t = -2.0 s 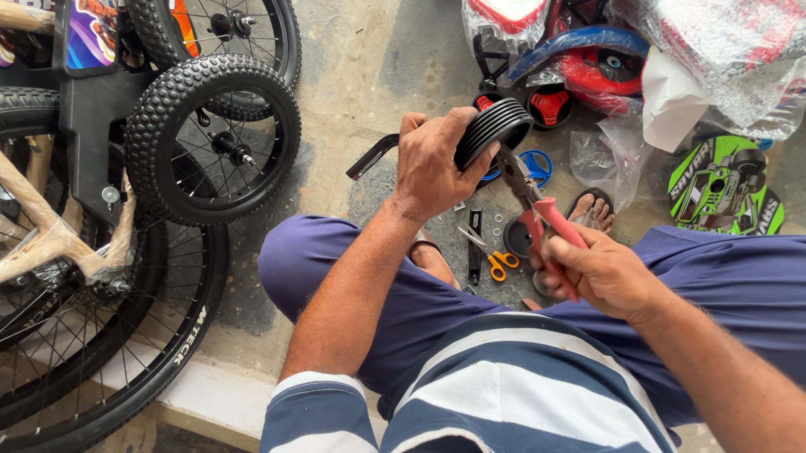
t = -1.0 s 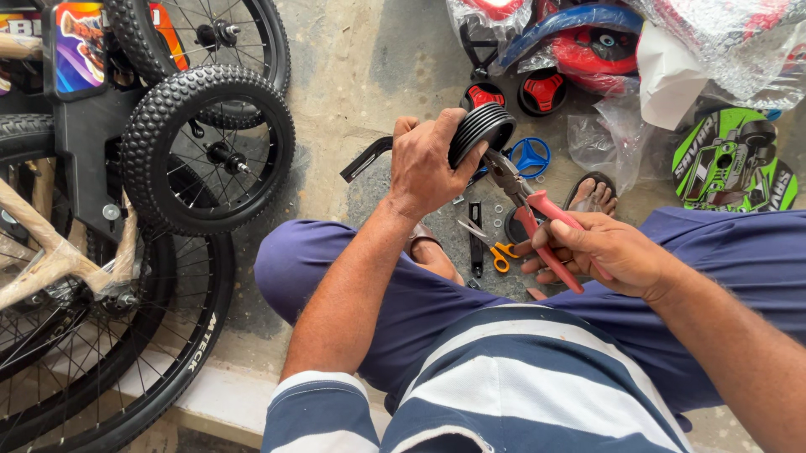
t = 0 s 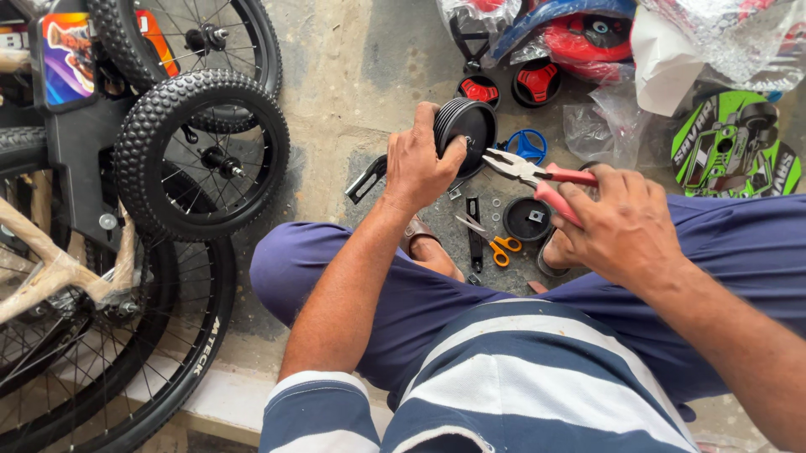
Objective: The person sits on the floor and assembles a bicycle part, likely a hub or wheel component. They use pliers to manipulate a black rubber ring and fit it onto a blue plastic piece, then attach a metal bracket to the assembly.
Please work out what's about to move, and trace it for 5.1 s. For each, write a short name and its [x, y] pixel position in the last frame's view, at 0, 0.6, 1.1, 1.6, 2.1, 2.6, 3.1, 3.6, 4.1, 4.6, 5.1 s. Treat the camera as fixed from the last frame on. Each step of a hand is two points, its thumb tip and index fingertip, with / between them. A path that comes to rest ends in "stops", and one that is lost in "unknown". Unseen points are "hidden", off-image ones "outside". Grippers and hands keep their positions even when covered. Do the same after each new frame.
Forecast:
red-handled pliers: [536, 177] [516, 197] [592, 187] [528, 171] [524, 171] [525, 170] [524, 173] [519, 176] [526, 177] [520, 196] [513, 199]
black training wheel with metal bracket: [465, 136] [472, 130] [467, 116] [475, 124] [482, 130] [477, 130] [476, 129] [474, 131] [461, 125] [468, 127] [475, 140]
left hand: [461, 135]/[439, 111] [473, 138]/[447, 113] [472, 148]/[435, 100] [480, 147]/[456, 109] [478, 155]/[466, 122] [473, 152]/[461, 117] [473, 147]/[457, 115] [467, 147]/[456, 120] [470, 144]/[434, 112] [473, 153]/[441, 107] [465, 169]/[458, 118]
right hand: [561, 226]/[563, 186] [526, 231]/[518, 236] [552, 262]/[549, 258] [541, 233]/[532, 180] [538, 234]/[526, 180] [542, 230]/[527, 186] [537, 234]/[525, 183] [523, 234]/[520, 180] [532, 228]/[522, 189] [545, 239]/[509, 216] [536, 236]/[506, 221]

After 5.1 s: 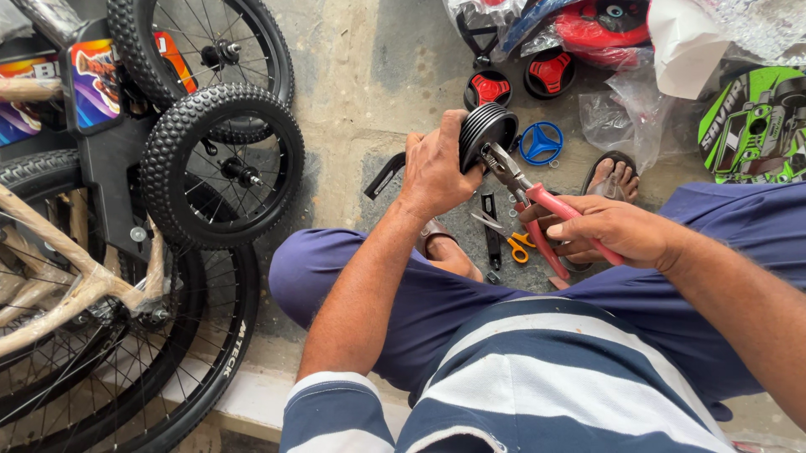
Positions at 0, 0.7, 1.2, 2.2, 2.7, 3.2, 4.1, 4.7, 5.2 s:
red-handled pliers: [528, 195] [527, 202] [523, 197] [523, 202] [540, 180] [549, 147] [520, 183] [504, 173] [515, 171]
black training wheel with metal bracket: [486, 137] [486, 141] [475, 157] [456, 144] [478, 157] [512, 187] hidden hidden [551, 154]
left hand: [477, 167]/[467, 116] [481, 170]/[467, 107] [470, 152]/[477, 147] [453, 131]/[449, 136] [479, 158]/[474, 152] [505, 173]/[506, 177] [470, 134]/[484, 145] [478, 150]/[469, 142] [488, 161]/[478, 139]
right hand: [552, 233]/[522, 218] [556, 239]/[532, 231] [547, 241]/[519, 214] [541, 243]/[523, 208] [545, 231]/[541, 211] [539, 194]/[530, 180] [527, 227]/[523, 189] [524, 215]/[507, 176] [538, 214]/[528, 168]

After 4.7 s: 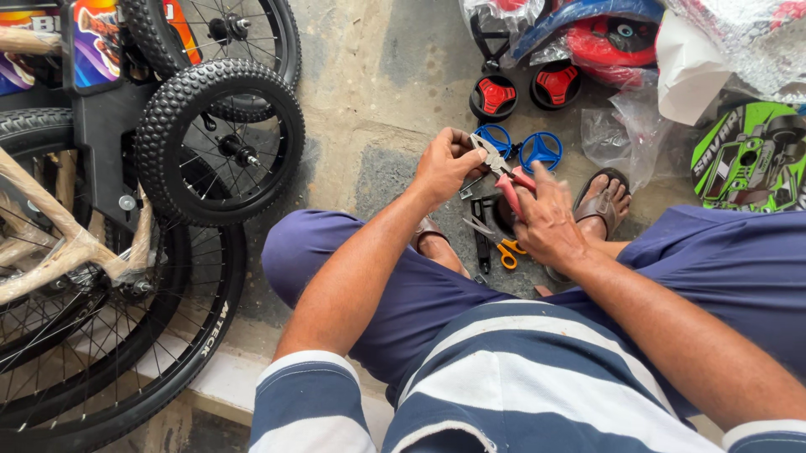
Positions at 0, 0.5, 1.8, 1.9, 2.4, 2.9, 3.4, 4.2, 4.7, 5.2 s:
red-handled pliers: [506, 176] [516, 175] [510, 171] [514, 171] [516, 168] [506, 184] [477, 229] [485, 232] stops
black training wheel with metal bracket: hidden [552, 162] [552, 162] [552, 162] [552, 162] [552, 162] [552, 162] [501, 131] [437, 81] [448, 74]
left hand: [482, 151]/[473, 142] [492, 162]/[484, 140] [469, 134]/[468, 128] [456, 123]/[456, 122] [463, 144]/[463, 137] [454, 125]/[446, 129] [469, 130]/[455, 123] [479, 135]/[453, 131] [426, 83]/[429, 100] [405, 74]/[426, 81]
right hand: [521, 219]/[509, 180] [534, 220]/[529, 174] [538, 215]/[527, 168] [538, 216]/[528, 167] [544, 207]/[535, 161] [525, 229]/[511, 191] [498, 242]/[501, 229] [507, 171]/[507, 91] [484, 125]/[502, 104] [486, 148]/[490, 131]

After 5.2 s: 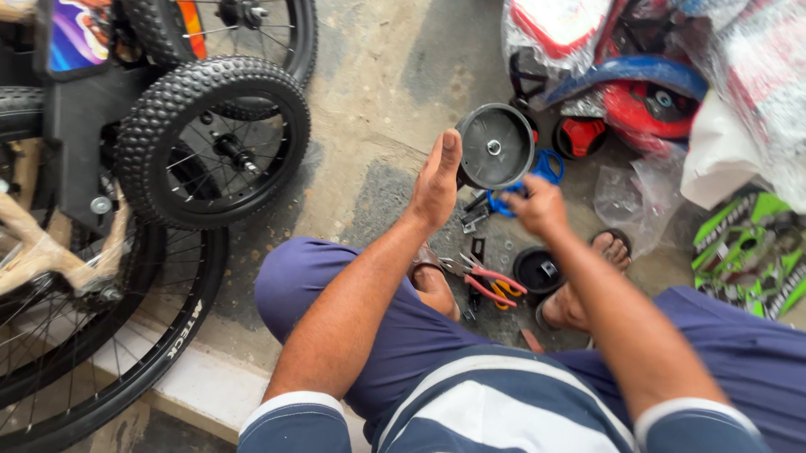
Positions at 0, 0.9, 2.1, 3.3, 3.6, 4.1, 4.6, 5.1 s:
black training wheel with metal bracket: [494, 147] [530, 242] [533, 242] [576, 242] [578, 242] [571, 245] [569, 245] [550, 266]
blue plastic hub cap: [508, 199] [551, 250] [547, 246] [575, 257] [579, 254] [571, 255] [571, 251] [572, 271]
left hand: [445, 136]/[458, 128] [525, 202]/[521, 212] [530, 209]/[533, 214] [554, 274]/[546, 214] [555, 272]/[546, 207] [559, 305]/[541, 219] [556, 299]/[545, 212] [543, 306]/[557, 219]
right hand: [502, 196]/[509, 177] [554, 269]/[550, 230] [537, 257]/[546, 231] [588, 243]/[592, 203] [559, 273]/[593, 196] [536, 266]/[590, 203] [535, 261]/[594, 203] [554, 273]/[564, 249]

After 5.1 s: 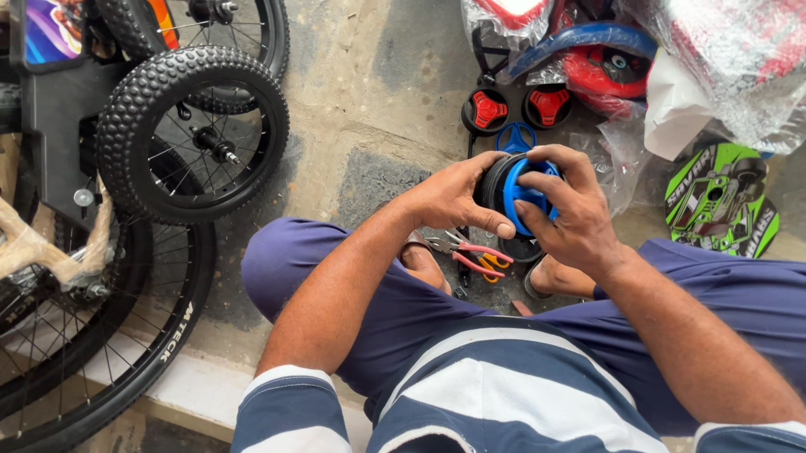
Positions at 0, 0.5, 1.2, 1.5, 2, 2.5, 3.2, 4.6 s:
blue plastic hub cap: [530, 195] [529, 200] [526, 191] [525, 204] [520, 210] [520, 204] [501, 226] [499, 224]
left hand: [508, 235]/[517, 160] [511, 240]/[521, 173] [514, 239]/[515, 169] [505, 220]/[513, 160] [496, 220]/[507, 119] [508, 195]/[493, 159] [514, 215]/[488, 177] [513, 202]/[496, 176]
right hand: [516, 206]/[522, 179] [517, 207]/[519, 186] [513, 204]/[516, 186] [507, 210]/[515, 191] [500, 207]/[517, 153] [517, 177]/[527, 152] [499, 209]/[503, 173] [507, 196]/[504, 166]

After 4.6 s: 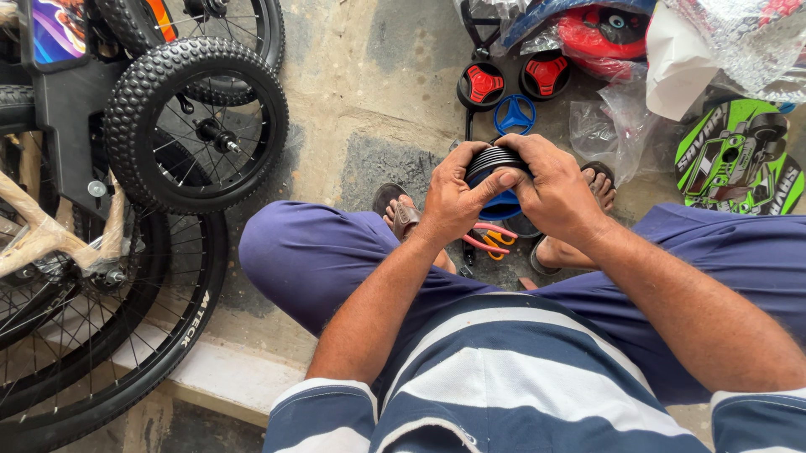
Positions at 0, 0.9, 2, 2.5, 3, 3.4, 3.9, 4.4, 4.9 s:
black training wheel with metal bracket: [497, 177] [496, 142] [489, 168] [490, 164] [504, 173] [486, 192] [454, 180] [465, 186] [480, 191]
blue plastic hub cap: [500, 200] [500, 158] [495, 188] [496, 182] hidden hidden hidden hidden [480, 208]
left hand: [512, 176]/[495, 152] [493, 164]/[474, 137] [508, 167]/[474, 147] [511, 165]/[471, 144] [498, 235]/[488, 141] [472, 221]/[491, 179] [424, 196]/[447, 160] [430, 208]/[461, 169] [456, 216]/[418, 162]
right hand: [506, 171]/[502, 140] [530, 151]/[529, 109] [501, 163]/[501, 129] [498, 160]/[500, 130] [493, 224]/[497, 200] [483, 254]/[468, 234] [502, 213]/[527, 179] [498, 225]/[494, 210] [508, 212]/[504, 175]

